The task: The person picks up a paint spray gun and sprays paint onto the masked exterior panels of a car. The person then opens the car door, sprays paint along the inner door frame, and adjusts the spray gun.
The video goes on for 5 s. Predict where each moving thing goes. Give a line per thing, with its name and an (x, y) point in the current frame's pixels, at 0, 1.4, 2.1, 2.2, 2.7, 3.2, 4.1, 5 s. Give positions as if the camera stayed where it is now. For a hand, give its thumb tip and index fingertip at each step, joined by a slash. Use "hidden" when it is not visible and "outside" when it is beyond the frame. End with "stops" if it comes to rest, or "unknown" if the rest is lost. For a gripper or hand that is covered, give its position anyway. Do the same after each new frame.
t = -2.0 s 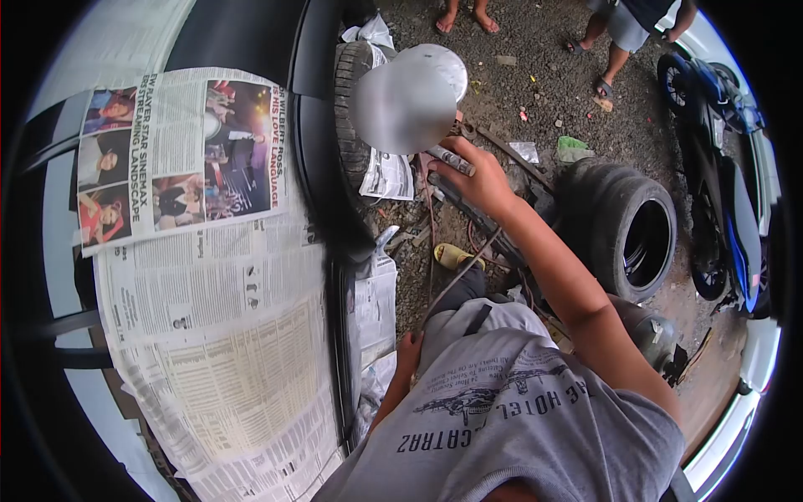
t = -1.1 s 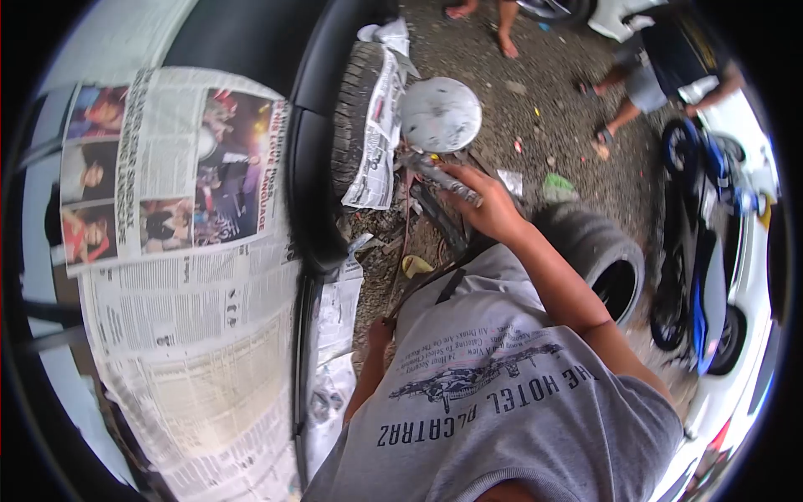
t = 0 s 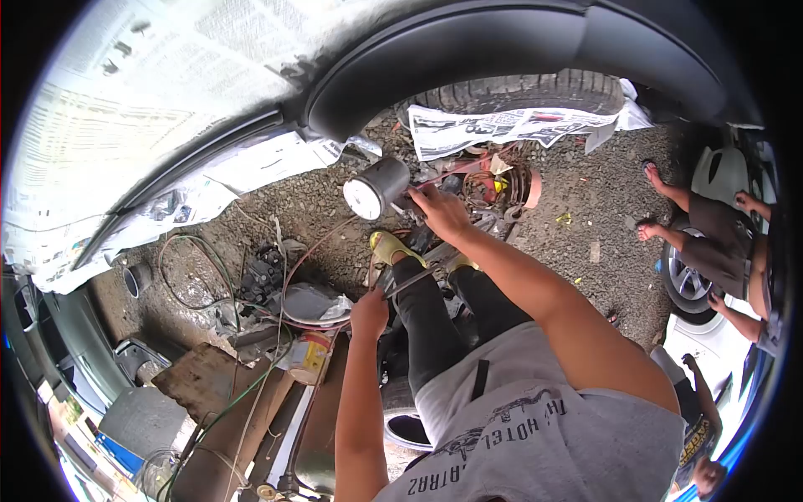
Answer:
metal paint spray gun with cup: (389, 195) (671, 288) (697, 241) (703, 245) (706, 243) (692, 258) (620, 231) (594, 227)
black car door masked with newspaper: (188, 63) (188, 63) (188, 63) (188, 63) (120, 3) hidden (127, 337) (176, 418)
long reddish air hose: (399, 286) (355, 244) (353, 346) stops
left hand: (384, 299)/(381, 299) (426, 293)/(419, 289) unknown
right hand: (428, 205)/(412, 189) (606, 330)/(617, 301) (658, 293)/(671, 257) (667, 297)/(679, 259) (675, 295)/(684, 261) (668, 293)/(681, 270) (618, 271)/(619, 248) (595, 280)/(592, 251)

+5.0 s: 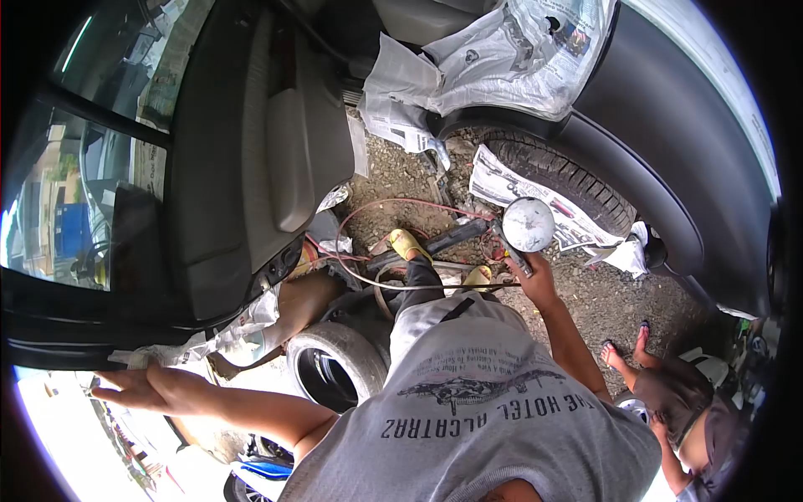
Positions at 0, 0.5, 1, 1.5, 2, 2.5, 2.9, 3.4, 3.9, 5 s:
metal paint spray gun with cup: (522, 233) (479, 191) (383, 155) (424, 186) (492, 218) (497, 223) (481, 204) (446, 166) (442, 150) (398, 133)
black car door masked with newspaper: (201, 188) (213, 148) stops
long reddish air hose: (345, 264) (345, 264) (345, 264) (345, 264) (345, 264) (345, 264) (345, 264) (345, 264) (339, 275) (412, 237)
left hand: (142, 358)/(95, 385) (460, 237)/(435, 181) (412, 191)/(401, 169) (441, 206)/(433, 195) (419, 140)/(403, 140) (439, 120)/(411, 119) (428, 129)/(406, 123) (442, 207)/(424, 184) (449, 245)/(460, 241) (414, 175)/(400, 168)
right hand: (508, 266)/(515, 249) (459, 226)/(466, 202) (389, 206)/(390, 159) (423, 210)/(419, 181) (468, 235)/(476, 217) (465, 240)/(477, 224) (454, 221)/(466, 202) (438, 212)/(442, 179) (426, 207)/(437, 188) (395, 205)/(401, 162)

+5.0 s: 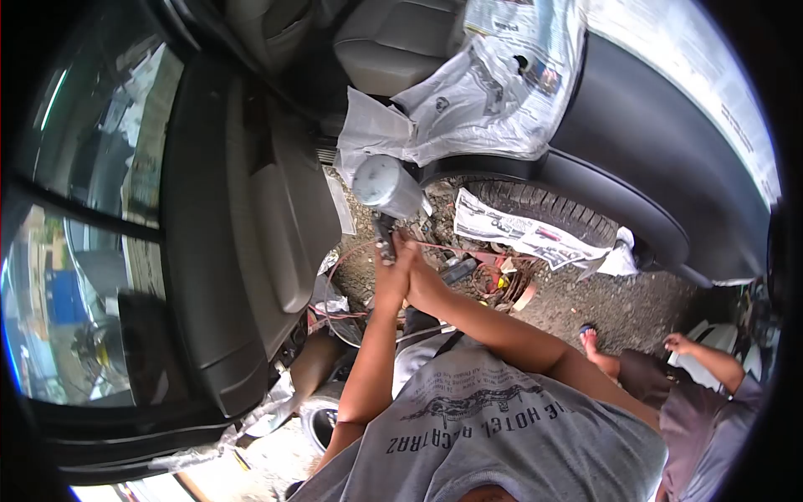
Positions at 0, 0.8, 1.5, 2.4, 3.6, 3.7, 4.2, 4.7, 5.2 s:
metal paint spray gun with cup: (388, 203) (379, 156) (382, 156) (414, 154) (411, 179) (400, 184) (378, 188) (368, 190) (408, 199)
left hand: (410, 244)/(393, 236) (376, 170)/(383, 176) (376, 169)/(382, 176) (402, 174)/(409, 184) (404, 209)/(406, 215) (395, 212)/(398, 217) (375, 211)/(385, 215) (367, 209)/(373, 214) (401, 223)/(410, 230)
right hand: (395, 274)/(396, 234) (508, 349)/(517, 334) (503, 345)/(509, 329) (514, 334)/(519, 317) (521, 338)/(525, 321) (521, 338)/(525, 321) (519, 336)/(524, 319) (520, 346)/(525, 331) (513, 335)/(517, 320)

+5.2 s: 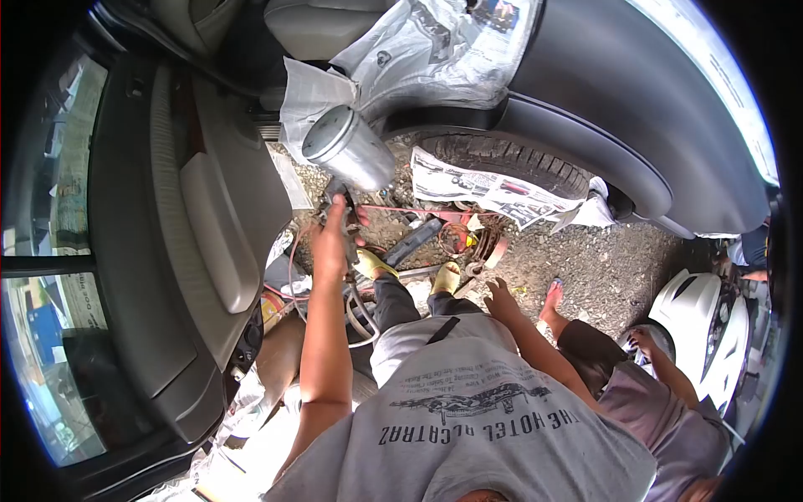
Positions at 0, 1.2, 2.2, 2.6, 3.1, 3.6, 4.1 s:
metal paint spray gun with cup: (345, 166) (349, 161) (306, 156) (313, 158) (315, 170) (319, 143) (320, 138)
left hand: (338, 195)/(353, 201) (343, 195)/(356, 198) (304, 172)/(309, 176) (312, 173)/(319, 178) (313, 186)/(320, 187) (315, 158)/(323, 160) (315, 154)/(324, 160)
right hand: (487, 300)/(489, 282) (490, 301)/(491, 282) (456, 308)/(462, 292) stops

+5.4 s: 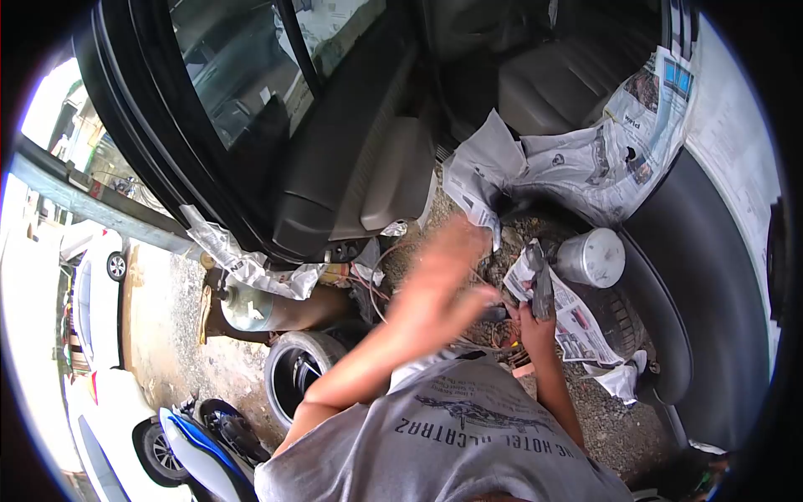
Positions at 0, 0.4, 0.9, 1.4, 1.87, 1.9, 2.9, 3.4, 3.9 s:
metal paint spray gun with cup: (571, 266) (543, 309) (558, 315) (565, 343) (569, 356) (569, 357) (572, 373) (571, 366) (572, 366)
black car door masked with newspaper: (314, 144) (318, 131) (355, 125) (502, 78) (496, 87) (496, 85) (486, 64) stops
left hand: (487, 294)/(480, 241) (141, 184)/(157, 159) (293, 109)/(229, 56) (630, 64)/outside unknown
right hand: (522, 304)/(530, 283) (521, 343)/(529, 323) (530, 347)/(541, 326) (535, 367)/(554, 351) (545, 375)/(569, 362) (545, 376)/(569, 363) (547, 392)/(573, 380) (539, 395)/(570, 379) (541, 390)/(568, 379)

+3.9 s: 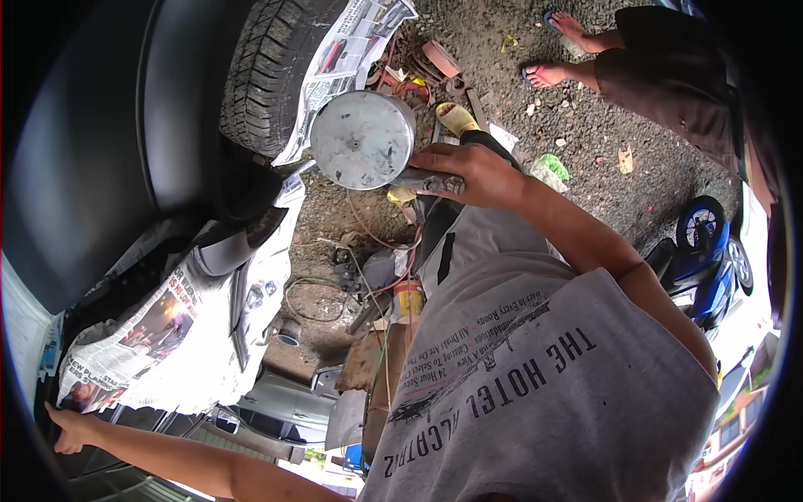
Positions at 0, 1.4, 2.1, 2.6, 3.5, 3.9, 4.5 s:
metal paint spray gun with cup: (378, 149) (304, 208) (274, 266) (265, 323) outside hidden (190, 223)
black car door masked with newspaper: (169, 351) (150, 369) stops
long reddish air hose: (369, 232) (314, 318) (330, 341) (334, 354) (343, 278) (346, 247) (337, 336)
right hand: (440, 190)/(403, 159) (357, 285)/(339, 237) (326, 293)/(347, 279) (317, 352)/(322, 319) (384, 141)/(392, 81) outside (308, 315)/(296, 221)

